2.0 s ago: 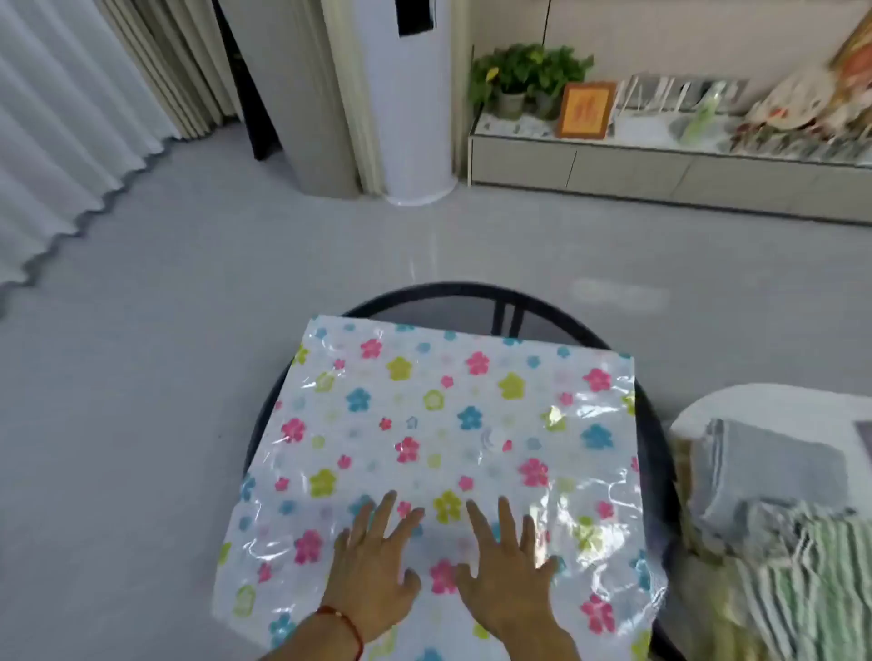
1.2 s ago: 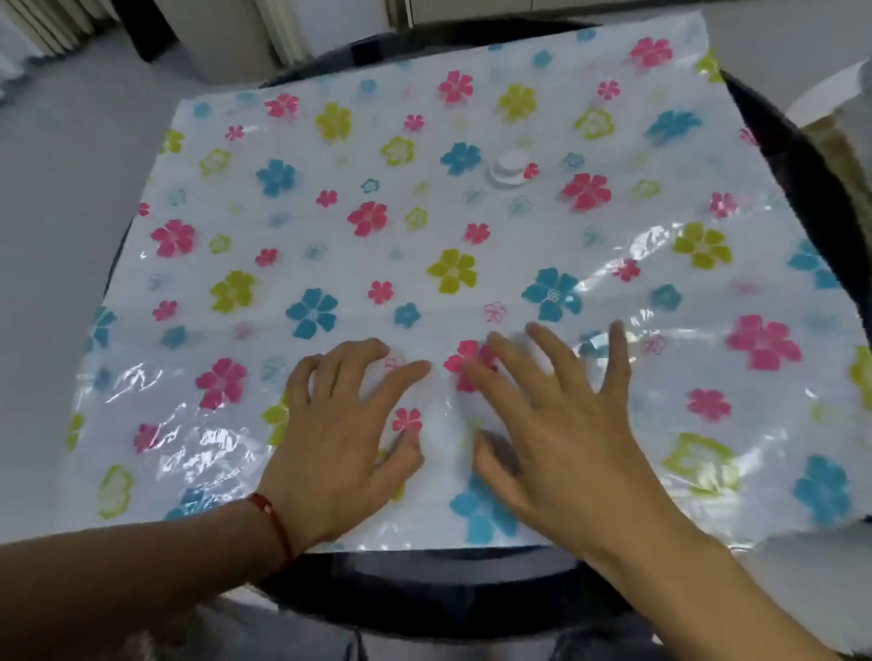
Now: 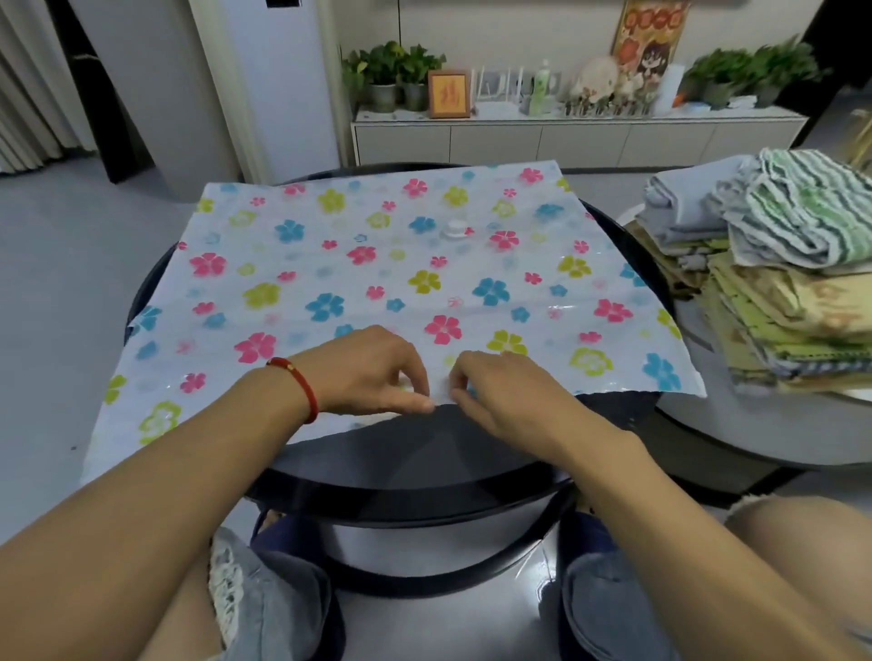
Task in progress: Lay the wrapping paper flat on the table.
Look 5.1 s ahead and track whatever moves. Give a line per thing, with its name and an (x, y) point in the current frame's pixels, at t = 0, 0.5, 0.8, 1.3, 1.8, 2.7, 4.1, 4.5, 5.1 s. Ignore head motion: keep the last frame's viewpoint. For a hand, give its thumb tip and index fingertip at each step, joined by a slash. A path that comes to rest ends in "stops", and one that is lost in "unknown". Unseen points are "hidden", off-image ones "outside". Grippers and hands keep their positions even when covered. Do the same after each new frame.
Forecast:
left hand: (438, 403)/(425, 401) (438, 370)/(438, 373) (441, 362)/(448, 356) (437, 365)/(442, 358) (436, 356)/(434, 363) (426, 304)/(437, 295) (505, 327)/(510, 281) (502, 301)/(491, 241) (472, 333)/(485, 248)
right hand: (454, 381)/(460, 386) (451, 356)/(440, 387) (443, 348)/(438, 367) (439, 355)/(435, 365) (443, 357)/(433, 356) (466, 380)/(476, 416) (535, 386)/(531, 344) (580, 393)/(610, 351) (616, 356)/(634, 319)

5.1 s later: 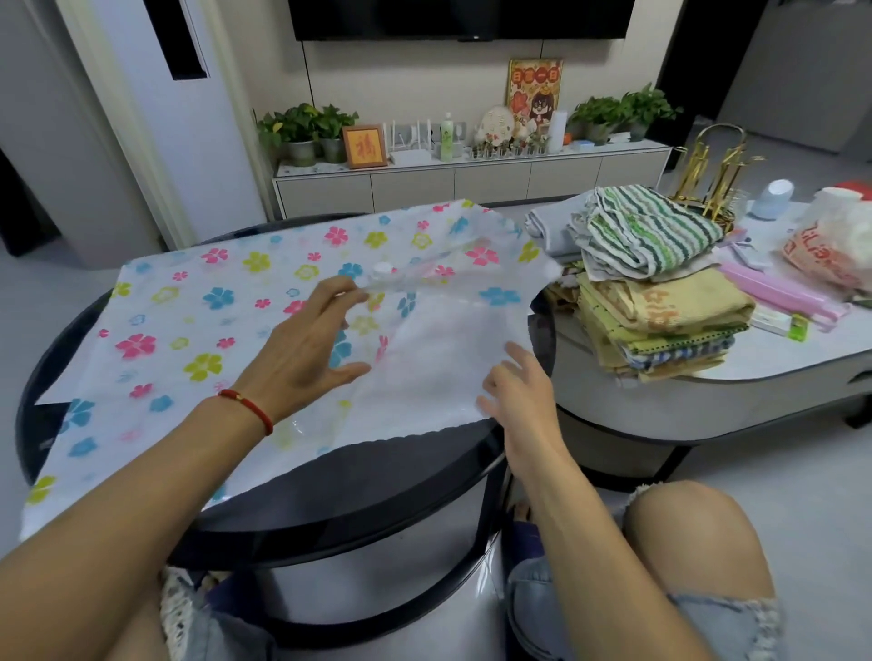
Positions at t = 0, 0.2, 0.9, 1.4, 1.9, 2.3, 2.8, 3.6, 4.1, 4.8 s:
floral plastic storage bag: (307, 334) (303, 332) (324, 337) (326, 322) (335, 326) (333, 336) (336, 339) (323, 338) (285, 346) (277, 349)
left hand: (366, 372)/(366, 297) (349, 388)/(365, 312) (302, 426)/(365, 373) (285, 405)/(314, 362) (257, 384)/(272, 355) (166, 350)/(209, 342) (142, 390)/(188, 369) (102, 389)/(138, 297) (309, 343)/(342, 288) (384, 324)/(393, 250)
right hand: (493, 375)/(509, 340) (523, 343)/(537, 310) (351, 450)/(336, 437) (330, 426)/(289, 412) (288, 447)/(271, 434) (288, 481)/(285, 503) (239, 485)/(203, 488) (200, 527)/(205, 508) (336, 431)/(348, 380) (591, 258)/(583, 257)

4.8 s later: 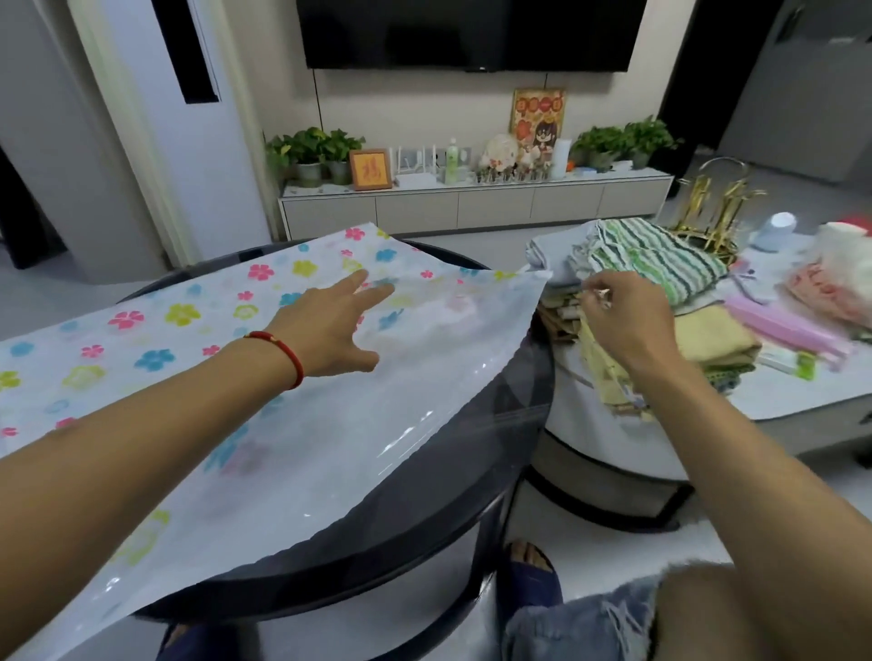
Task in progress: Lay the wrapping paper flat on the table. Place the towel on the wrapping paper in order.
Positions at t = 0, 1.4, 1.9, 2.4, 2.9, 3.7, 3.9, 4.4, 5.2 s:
floral plastic storage bag: (266, 382) (262, 377) (275, 361) (278, 360) (259, 359) (283, 357) (250, 379) (263, 365) (261, 379)
green and white striped towel: (654, 259) (454, 373) (404, 296) (392, 287) stops
white towel with red and blue stripes: (708, 290) (708, 290) (708, 290) (708, 290) (708, 290) (618, 285) (597, 322) (340, 333) (318, 352)
left hand: (377, 357)/(389, 281) (352, 340)/(358, 245) (347, 343)/(365, 255) (347, 336)/(360, 247) (381, 302)/(367, 218) (368, 335)/(376, 281) (337, 357)/(348, 314) (307, 321)/(311, 224) (314, 336)/(314, 242)
right hand: (592, 294)/(583, 292) (464, 328)/(445, 312) (397, 325)/(412, 296) (400, 321)/(397, 293) (644, 268)/(637, 267) (642, 271)/(624, 248) (623, 281)/(590, 275) (364, 342)/(351, 325) (316, 373)/(319, 345)

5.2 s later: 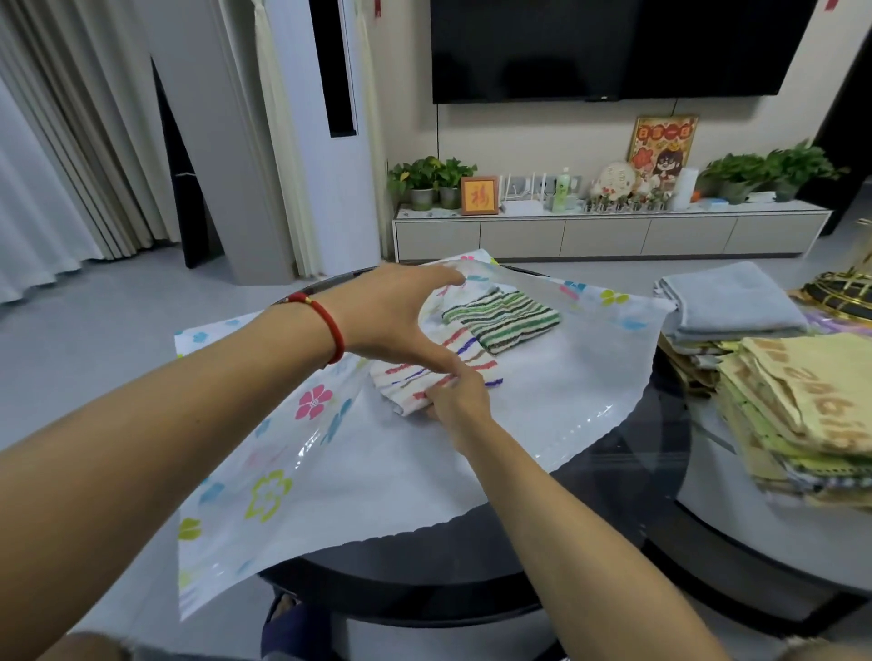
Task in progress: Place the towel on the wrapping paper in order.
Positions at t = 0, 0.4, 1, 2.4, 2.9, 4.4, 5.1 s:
floral plastic storage bag: (409, 395) (410, 390) (424, 379) (425, 380) (413, 398) (428, 390) (398, 394)
white towel with red and blue stripes: (433, 371) (435, 348) (433, 358) stops
pale yellow towel with brown lettering: (811, 386) (811, 386) (811, 386) (389, 307) (296, 411) (338, 398) (338, 398)
yellow and green patterned towel: (797, 452) (797, 452) (797, 452) (797, 452) (797, 452) (797, 452) (590, 424)
left hand: (464, 362)/(467, 272) (454, 380)/(474, 287) (531, 387)/(533, 296) (379, 419)/(407, 264) (354, 455)/(390, 301) (519, 402)/(531, 330) (494, 339)/(518, 232)
right hand: (435, 391)/(438, 365) (427, 384)/(425, 374) (835, 377)/(836, 373) (350, 322)/(346, 295) (298, 428)/(322, 390) (859, 404)/(861, 375) (625, 372)/(583, 358)

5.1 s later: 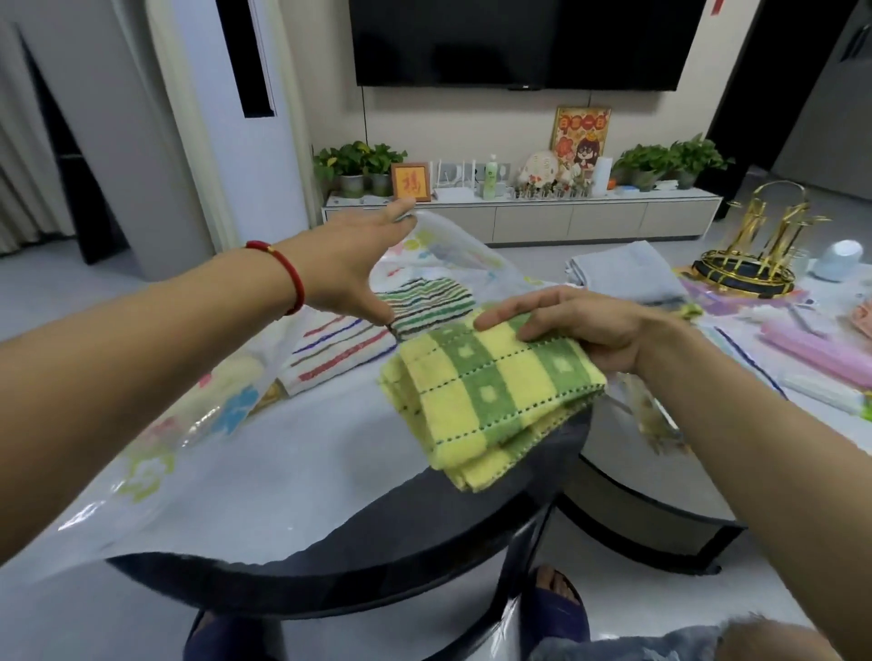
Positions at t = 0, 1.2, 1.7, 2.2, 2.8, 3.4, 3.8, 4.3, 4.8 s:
floral plastic storage bag: (300, 382) (328, 368) (326, 380) (303, 396) (309, 381) (321, 376) (342, 374) (289, 392) (274, 396)
yellow and green patterned towel: (490, 395) (428, 295) stops
blue, grey and white striped towel: (729, 357) (729, 357) (706, 387) (442, 429) (309, 336) (317, 335) stops
pale yellow towel with brown lettering: (750, 412) (750, 412) (750, 412) (750, 412) (750, 412) (750, 412) (696, 387) (695, 454) (298, 430)
left hand: (396, 319)/(415, 211) (434, 343)/(444, 260) (407, 375)/(425, 315) (349, 344)/(378, 237) (341, 326)/(360, 216) (438, 379)/(466, 311) (445, 384)/(473, 325) (345, 459)/(370, 383) (266, 410)/(297, 283)
right hand: (520, 344)/(482, 333) (704, 364)/(701, 348) (690, 378)/(686, 346) (473, 360)/(450, 346) (346, 346)/(345, 319) (682, 366)/(679, 357) (714, 384)/(712, 355) (670, 386)/(636, 361) (335, 376)/(300, 356)

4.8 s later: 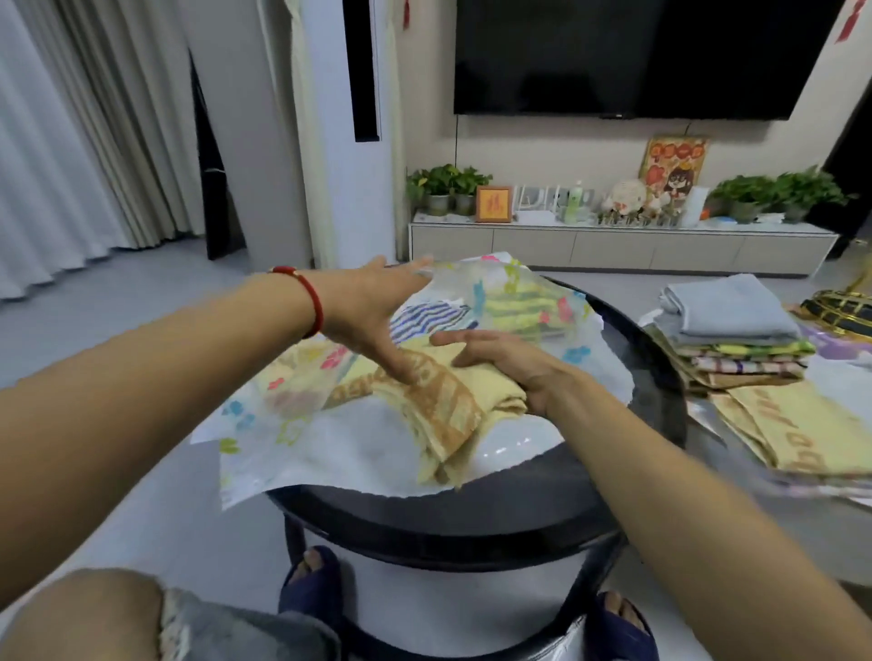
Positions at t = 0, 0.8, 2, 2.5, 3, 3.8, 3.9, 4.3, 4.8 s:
floral plastic storage bag: (416, 375) (435, 363) (473, 366) (465, 369) (440, 373) (458, 365) (455, 364) (466, 371) (470, 370)
pale yellow towel with brown lettering: (443, 402) (356, 352) stops
pale yellow towel with brown lettering: (797, 425) (797, 425) (800, 423) (847, 383) (591, 343) (588, 338) (598, 340) (620, 362) (620, 362)
white towel with pastel stripes: (811, 485) (811, 485) (811, 485) (811, 485) (811, 485) (811, 485) (811, 485) (811, 485) (790, 429)
left hand: (415, 384)/(437, 285) (448, 379)/(468, 294) (587, 396)/(592, 333) (561, 372)/(588, 306) (547, 344)/(582, 267) (546, 365)/(589, 298) (556, 366)/(591, 297) (573, 383)/(595, 321) (547, 386)/(577, 342)
right hand: (456, 367)/(430, 347) (429, 394)/(417, 394) (836, 448)/(842, 417) (864, 377)/(870, 343) (582, 367)/(585, 349) (534, 357)/(536, 343) (552, 361)/(553, 356) (800, 450)/(817, 447) (765, 416)/(798, 397)

